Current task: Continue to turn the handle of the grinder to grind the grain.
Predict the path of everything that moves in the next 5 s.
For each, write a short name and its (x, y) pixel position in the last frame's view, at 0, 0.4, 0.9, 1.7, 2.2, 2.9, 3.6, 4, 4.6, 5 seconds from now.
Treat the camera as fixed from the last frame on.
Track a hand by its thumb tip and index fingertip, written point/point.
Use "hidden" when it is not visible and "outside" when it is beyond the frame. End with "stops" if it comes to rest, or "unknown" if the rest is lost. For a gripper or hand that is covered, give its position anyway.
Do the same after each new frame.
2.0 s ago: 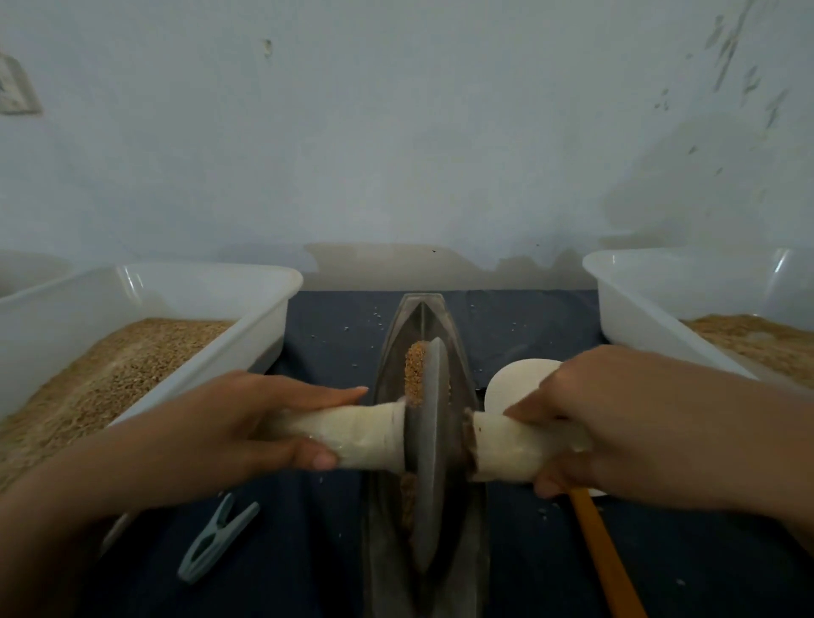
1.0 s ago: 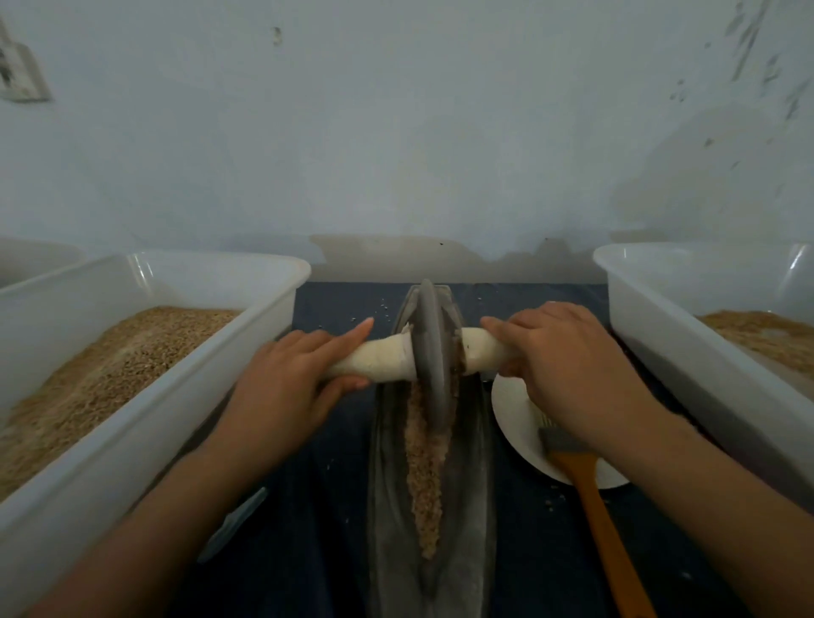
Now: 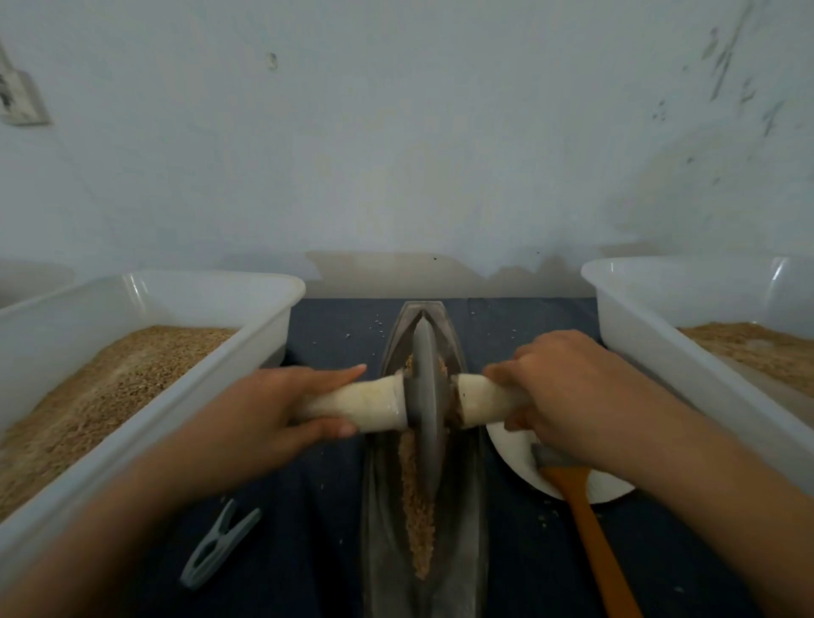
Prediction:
metal grinding wheel with white handles: (427, 401) (429, 397) (431, 448) (433, 445) (427, 418) (428, 417) (427, 409) (431, 388) (437, 429) (427, 411)
left hand: (358, 429)/(378, 355) (364, 431)/(379, 348) (331, 474)/(377, 380) (337, 467)/(379, 374) (351, 442)/(380, 376) (348, 444)/(378, 370) (352, 434)/(378, 359) (363, 413)/(375, 355) (353, 463)/(392, 385) (355, 447)/(382, 372)
right hand: (478, 398)/(465, 367) (481, 389)/(456, 352) (495, 464)/(464, 404) (499, 460)/(465, 395) (483, 417)/(464, 389) (482, 414)/(465, 385) (483, 405)/(467, 371) (492, 388)/(467, 352) (495, 416)/(476, 390) (490, 402)/(473, 381)

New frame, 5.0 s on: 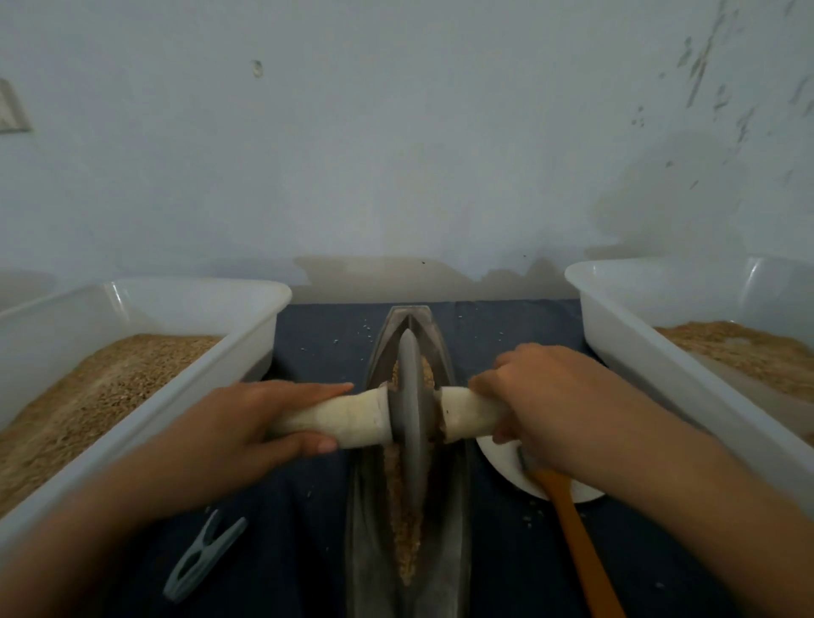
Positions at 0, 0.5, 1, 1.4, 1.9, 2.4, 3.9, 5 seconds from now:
metal grinding wheel with white handles: (412, 415) (414, 379) (414, 423) (408, 410) (408, 375) (417, 439) (411, 418) (405, 378)
left hand: (338, 454)/(366, 378) (352, 407)/(360, 334) (332, 451)/(366, 376) (332, 447)/(361, 374) (348, 402)/(355, 334) (324, 457)/(363, 398) (328, 450)/(361, 376) (344, 409)/(349, 340)
right hand: (475, 406)/(457, 385) (470, 378)/(445, 338) (474, 416)/(453, 393) (472, 395)/(451, 375) (466, 373)/(433, 321) (481, 429)/(456, 390) (477, 420)/(455, 379) (473, 375)/(445, 289)

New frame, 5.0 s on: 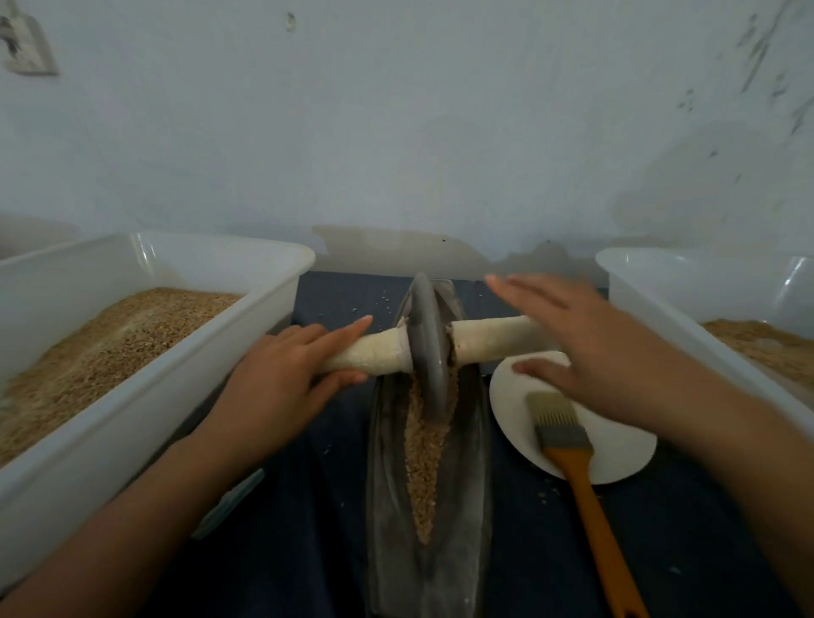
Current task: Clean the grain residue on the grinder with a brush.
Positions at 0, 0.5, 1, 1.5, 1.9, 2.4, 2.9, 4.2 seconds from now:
metal grinding wheel with white handles: (430, 347) (430, 347) (430, 347) (431, 347) (428, 348) (428, 347) (432, 360) (413, 428)
orange-handled brush: (584, 492) (572, 503) (623, 314) (514, 351) (493, 343) (480, 355) (640, 193) (503, 289)
left hand: (367, 372)/(375, 305) (367, 376)/(373, 303) (366, 374)/(371, 304) (365, 372)/(371, 304) (365, 372)/(371, 304) (364, 375)/(371, 307) (345, 386)/(378, 339) (326, 460)/(369, 414)
right hand: (500, 348)/(480, 258) (588, 501)/(539, 497) (593, 323)/(564, 332) (503, 314)/(489, 368) (465, 332)/(462, 360) (434, 368)/(439, 399) (671, 144)/(638, 163) (538, 278)/(510, 276)

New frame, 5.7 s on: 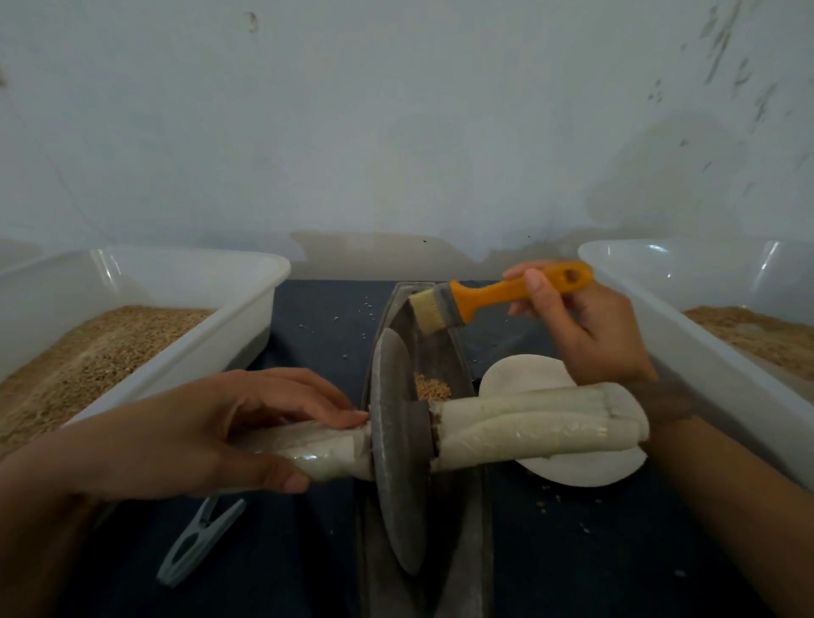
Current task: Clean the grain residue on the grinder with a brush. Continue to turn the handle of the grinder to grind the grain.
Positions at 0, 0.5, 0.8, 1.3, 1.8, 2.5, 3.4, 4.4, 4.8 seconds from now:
metal grinding wheel with white handles: (401, 443) (402, 440) (399, 439) (396, 438) (398, 437) (403, 418) (420, 410) (420, 371) (429, 410)
orange-handled brush: (499, 293) (542, 279) (651, 349) (682, 381) (656, 428) (605, 491) stops
left hand: (316, 482)/(358, 433) (315, 480)/(360, 427) (312, 482)/(359, 425) (310, 477)/(354, 417) (312, 469)/(353, 408) (324, 458)/(373, 397) (342, 426)/(374, 385) (364, 395)/(366, 333) (345, 437)/(379, 367)
right hand: (529, 272)/(504, 280) (543, 273)/(526, 267) (661, 343)/(620, 328) (683, 421)/(659, 386) (662, 527)/(607, 436) (516, 472)/(506, 366) (478, 408)/(468, 367) (460, 368)/(460, 333) (471, 414)/(493, 394)

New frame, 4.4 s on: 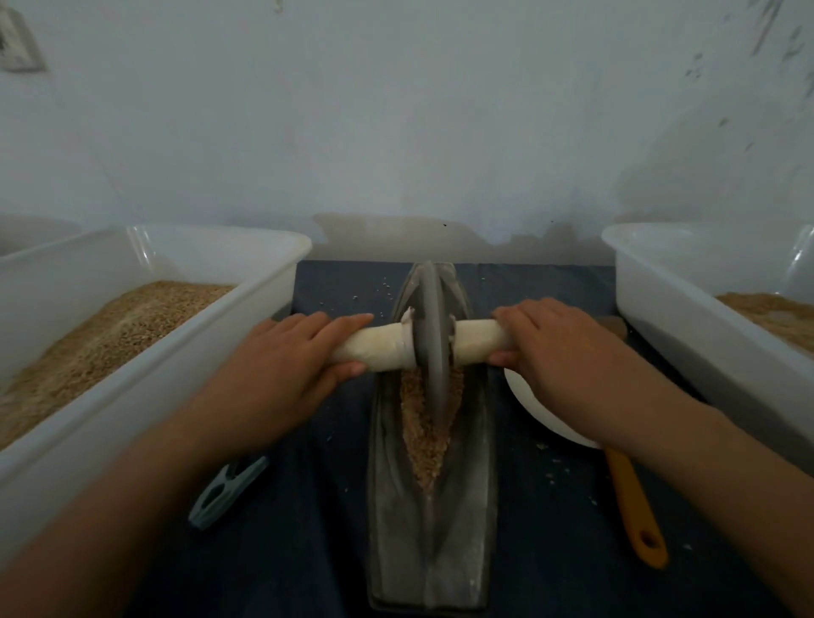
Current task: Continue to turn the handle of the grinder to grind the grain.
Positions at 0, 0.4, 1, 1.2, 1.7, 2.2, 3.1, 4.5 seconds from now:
metal grinding wheel with white handles: (434, 344) (441, 379) (428, 394) (429, 353) (436, 390) (440, 347) (436, 391) (438, 386)
left hand: (379, 363)/(383, 306) (360, 398)/(394, 337) (342, 425)/(379, 378) (359, 371)/(378, 337) (345, 413)/(381, 368) (368, 365)/(382, 310) (347, 406)/(386, 364) (344, 403)/(389, 344)
right hand: (474, 342)/(475, 309) (483, 386)/(505, 367) (486, 405)/(500, 382) (476, 351)/(475, 323) (482, 401)/(473, 363) (483, 361)/(482, 328) (475, 403)/(462, 362) (470, 400)/(455, 352)

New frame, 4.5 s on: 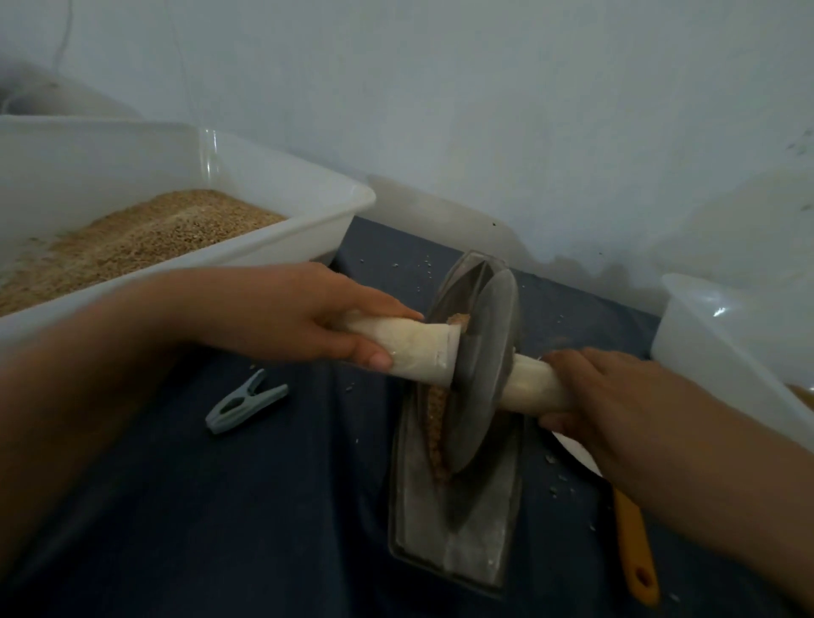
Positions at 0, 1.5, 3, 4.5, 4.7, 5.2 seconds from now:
metal grinding wheel with white handles: (482, 370) (488, 376) (476, 368) (476, 348) (487, 334) (480, 354)
left hand: (394, 356)/(443, 315) (404, 363)/(449, 314) (393, 356)/(440, 320) (405, 346)/(438, 312) (417, 326)/(443, 276) (404, 352)/(446, 314)
right hand: (508, 394)/(503, 344) (525, 402)/(515, 362) (517, 394)/(501, 332) (514, 366)/(513, 292) (522, 355)/(530, 284) (515, 372)/(513, 298)

